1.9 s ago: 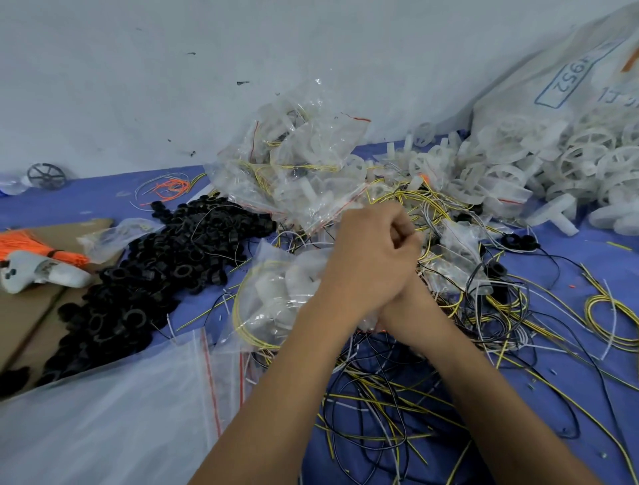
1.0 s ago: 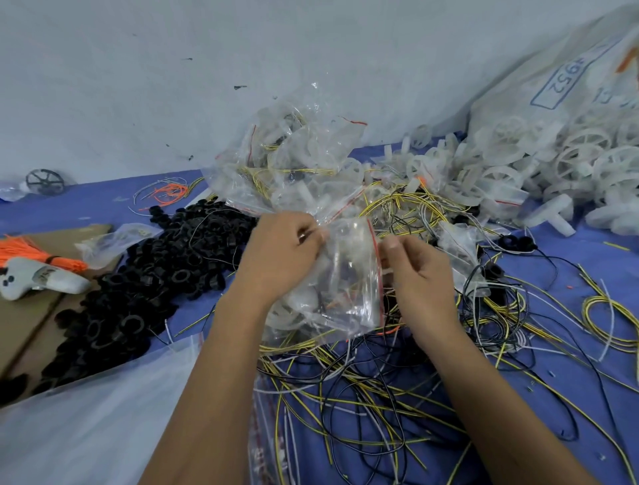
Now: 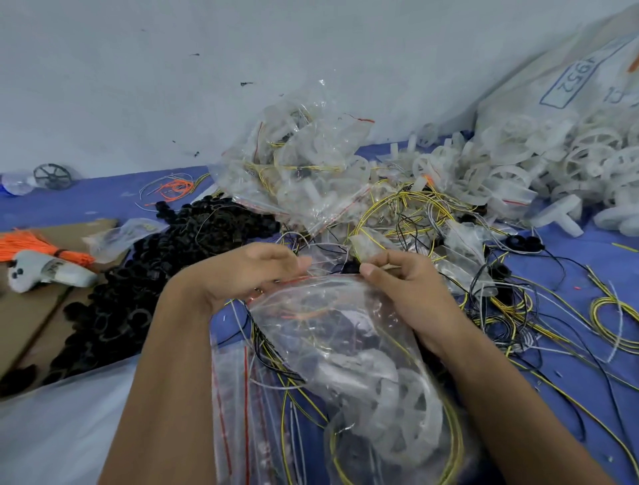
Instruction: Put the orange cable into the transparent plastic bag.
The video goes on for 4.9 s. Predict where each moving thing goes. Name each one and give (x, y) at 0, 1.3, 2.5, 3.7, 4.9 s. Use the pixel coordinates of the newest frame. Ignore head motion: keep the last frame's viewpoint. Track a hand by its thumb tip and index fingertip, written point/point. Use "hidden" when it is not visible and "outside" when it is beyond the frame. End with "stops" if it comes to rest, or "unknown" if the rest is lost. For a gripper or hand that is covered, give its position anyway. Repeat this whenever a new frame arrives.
zip bag with white wheels and yellow cable: (364, 375) (374, 373) (379, 373) (377, 367) (376, 360)
left hand: (312, 259)/(303, 281) (372, 260)/(363, 263) (369, 260)/(367, 264) (360, 258)/(354, 264) (342, 260)/(338, 266)
right hand: (363, 264)/(363, 274) (381, 244)/(375, 260) (377, 251)/(375, 262) (380, 249)/(378, 253) (395, 243)/(391, 247)

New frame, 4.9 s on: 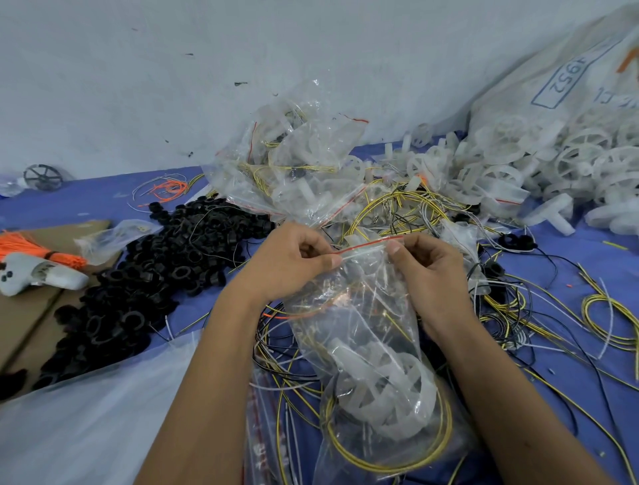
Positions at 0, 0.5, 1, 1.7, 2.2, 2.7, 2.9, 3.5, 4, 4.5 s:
zip bag with white wheels and yellow cable: (371, 360) (373, 358) (374, 356) (372, 353) (375, 349) (376, 347) (377, 346) (364, 348) (312, 129) (309, 123)
left hand: (337, 260)/(333, 266) (336, 261)/(330, 267) (333, 259)/(326, 271) (323, 253)/(320, 267) (314, 257)/(313, 268) (307, 255)/(305, 262) (303, 260)/(301, 267) (307, 245)/(309, 253) (209, 204)/(238, 213) (167, 218)/(185, 229)
right hand: (390, 243)/(386, 247) (390, 241)/(386, 246) (394, 241)/(390, 248) (397, 237)/(394, 243) (403, 236)/(399, 242) (404, 237)/(403, 243) (407, 236)/(403, 243) (342, 326)/(337, 301) (334, 124)/(358, 114) (290, 163)/(296, 132)

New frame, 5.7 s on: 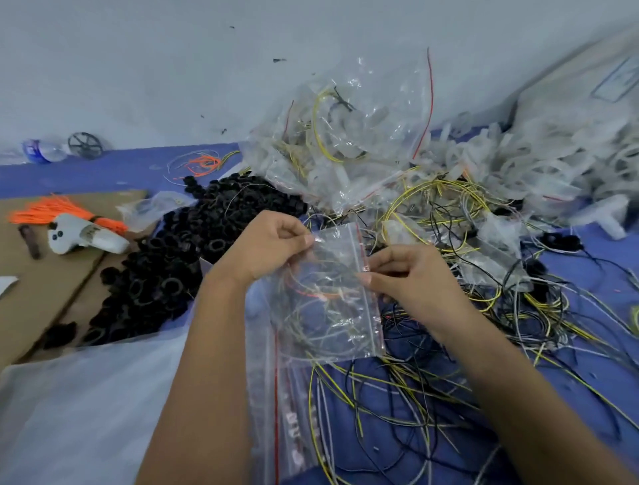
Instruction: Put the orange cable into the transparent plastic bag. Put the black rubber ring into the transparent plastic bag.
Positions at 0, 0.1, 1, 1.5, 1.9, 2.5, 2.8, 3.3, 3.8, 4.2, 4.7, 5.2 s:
clear zip bag with red strip: (327, 295) (331, 295) (316, 305) (321, 304) (313, 306) (323, 298) (339, 316) (328, 319) (323, 310) (315, 310) stops
black rubber ring: hidden hidden hidden hidden hidden hidden hidden (464, 284) (410, 291) (367, 295) (314, 301) (313, 307)
left hand: (309, 240)/(309, 249) (304, 226)/(307, 232) (352, 264)/(357, 274) (351, 254)/(338, 263) (341, 250)/(325, 256) (323, 238)/(307, 243) (367, 259)/(356, 264) (370, 274)/(362, 277) (353, 248)/(344, 255) (347, 238)/(334, 249) (332, 227)/(322, 239) (345, 240)/(336, 249)
right hand: (360, 278)/(365, 274) (364, 277)/(368, 268) (360, 269)/(383, 264) (374, 267)/(385, 260) (361, 275)/(355, 265) (366, 285)/(370, 268) (444, 302)/(461, 302) (464, 299)/(465, 295) (361, 280)/(368, 276) (330, 290)/(337, 270) (328, 289)/(320, 299) (409, 251)/(412, 223)

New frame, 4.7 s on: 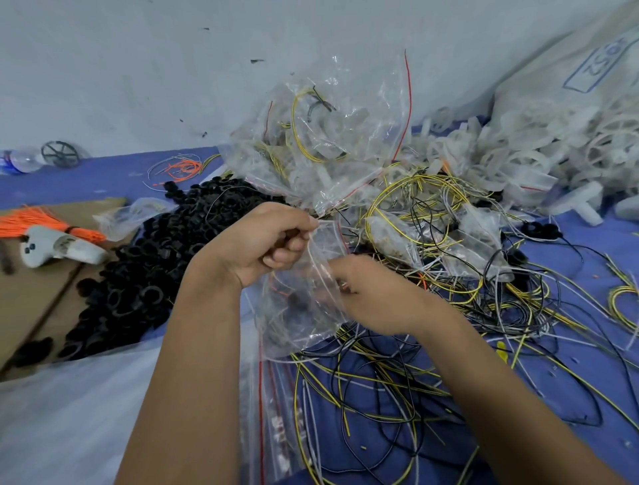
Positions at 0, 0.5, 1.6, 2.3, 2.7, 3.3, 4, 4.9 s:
clear zip bag with red strip: (295, 305) (299, 308) (303, 311) (291, 311) (289, 305) (303, 301) (319, 310) (311, 292)
black rubber ring: (298, 302) (297, 308) (300, 312) (294, 306) hidden hidden hidden (234, 348)
small clear bag of metal parts: (391, 237) (391, 233) (392, 194) (365, 257) (333, 280) (328, 301) (318, 315) (286, 299)
left hand: (313, 226)/(302, 239) (327, 238)/(318, 248) (335, 252)/(328, 262) (308, 240)/(301, 248) (326, 237)/(320, 246) (382, 242)/(373, 254) (375, 236)/(365, 249) (292, 224)/(274, 257)
right hand: (311, 289)/(303, 299) (392, 247)/(393, 218) (452, 197)/(455, 201) (431, 218)/(413, 205) (365, 238)/(346, 231) (350, 275)/(340, 277) (312, 300)/(310, 308) (363, 286)/(341, 276)

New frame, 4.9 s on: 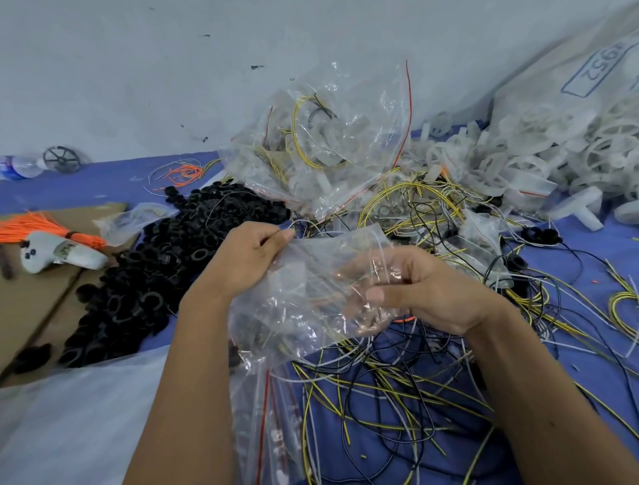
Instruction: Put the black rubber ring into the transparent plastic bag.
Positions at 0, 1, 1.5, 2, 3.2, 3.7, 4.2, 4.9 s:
black rubber ring: (233, 355) (264, 345) (262, 346) (255, 346) stops
coiled white cable: hidden hidden hidden (428, 242) (408, 241) (399, 223) (465, 239) (470, 174)
left hand: (291, 229)/(273, 262) (375, 231)/(364, 270) (371, 233)/(364, 271) (409, 256)/(411, 227) (392, 248)/(376, 238) (383, 239)/(371, 231) (378, 247)/(365, 240) (411, 256)/(369, 259)
right hand: (362, 292)/(340, 282) (439, 201)/(460, 209) (426, 226)/(435, 232) (451, 205)/(447, 216) (469, 209)/(465, 209) (416, 210)/(415, 225) (464, 214)/(464, 230) (482, 180)/(467, 195)

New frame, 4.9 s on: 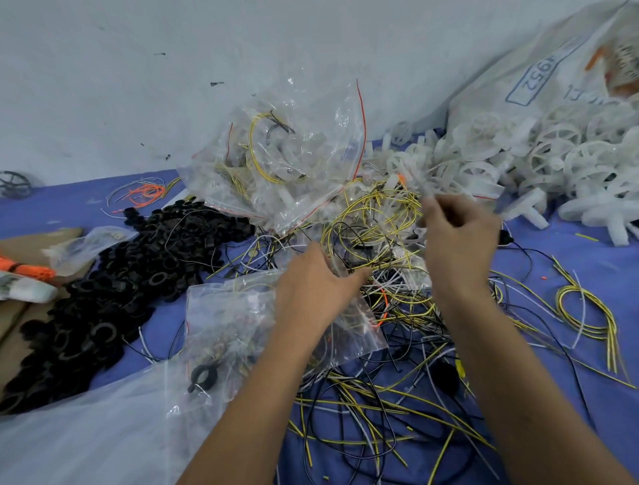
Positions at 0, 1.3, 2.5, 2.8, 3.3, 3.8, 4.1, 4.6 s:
clear zip bag with red strip: (270, 328) (293, 329) (277, 332) (280, 330) (264, 333) (257, 330) (259, 323) (267, 325)
black rubber ring: (204, 376) hidden hidden hidden (170, 368) (169, 371) (158, 376) (200, 372)
small clear bag of metal parts: (238, 330) hidden (237, 339) (237, 340) (205, 341) (203, 338) (215, 335) (239, 329)
coiled white cable: (417, 185) (313, 341) (287, 342) (281, 343) (247, 351) (248, 348) (260, 345) (266, 332)
left hand: (371, 267)/(330, 273) (366, 256)/(356, 273) (281, 284)/(277, 279) (277, 278)/(274, 277) (246, 271)/(242, 276) (222, 285)/(220, 285) (260, 217)/(262, 233) (342, 255)/(340, 278)
right hand: (428, 191)/(416, 205) (333, 303)/(335, 300) (295, 322)/(307, 330) (282, 324)/(289, 325) (267, 351)/(274, 332) (326, 247)/(271, 302) (304, 296)/(306, 303) (409, 210)/(401, 202)

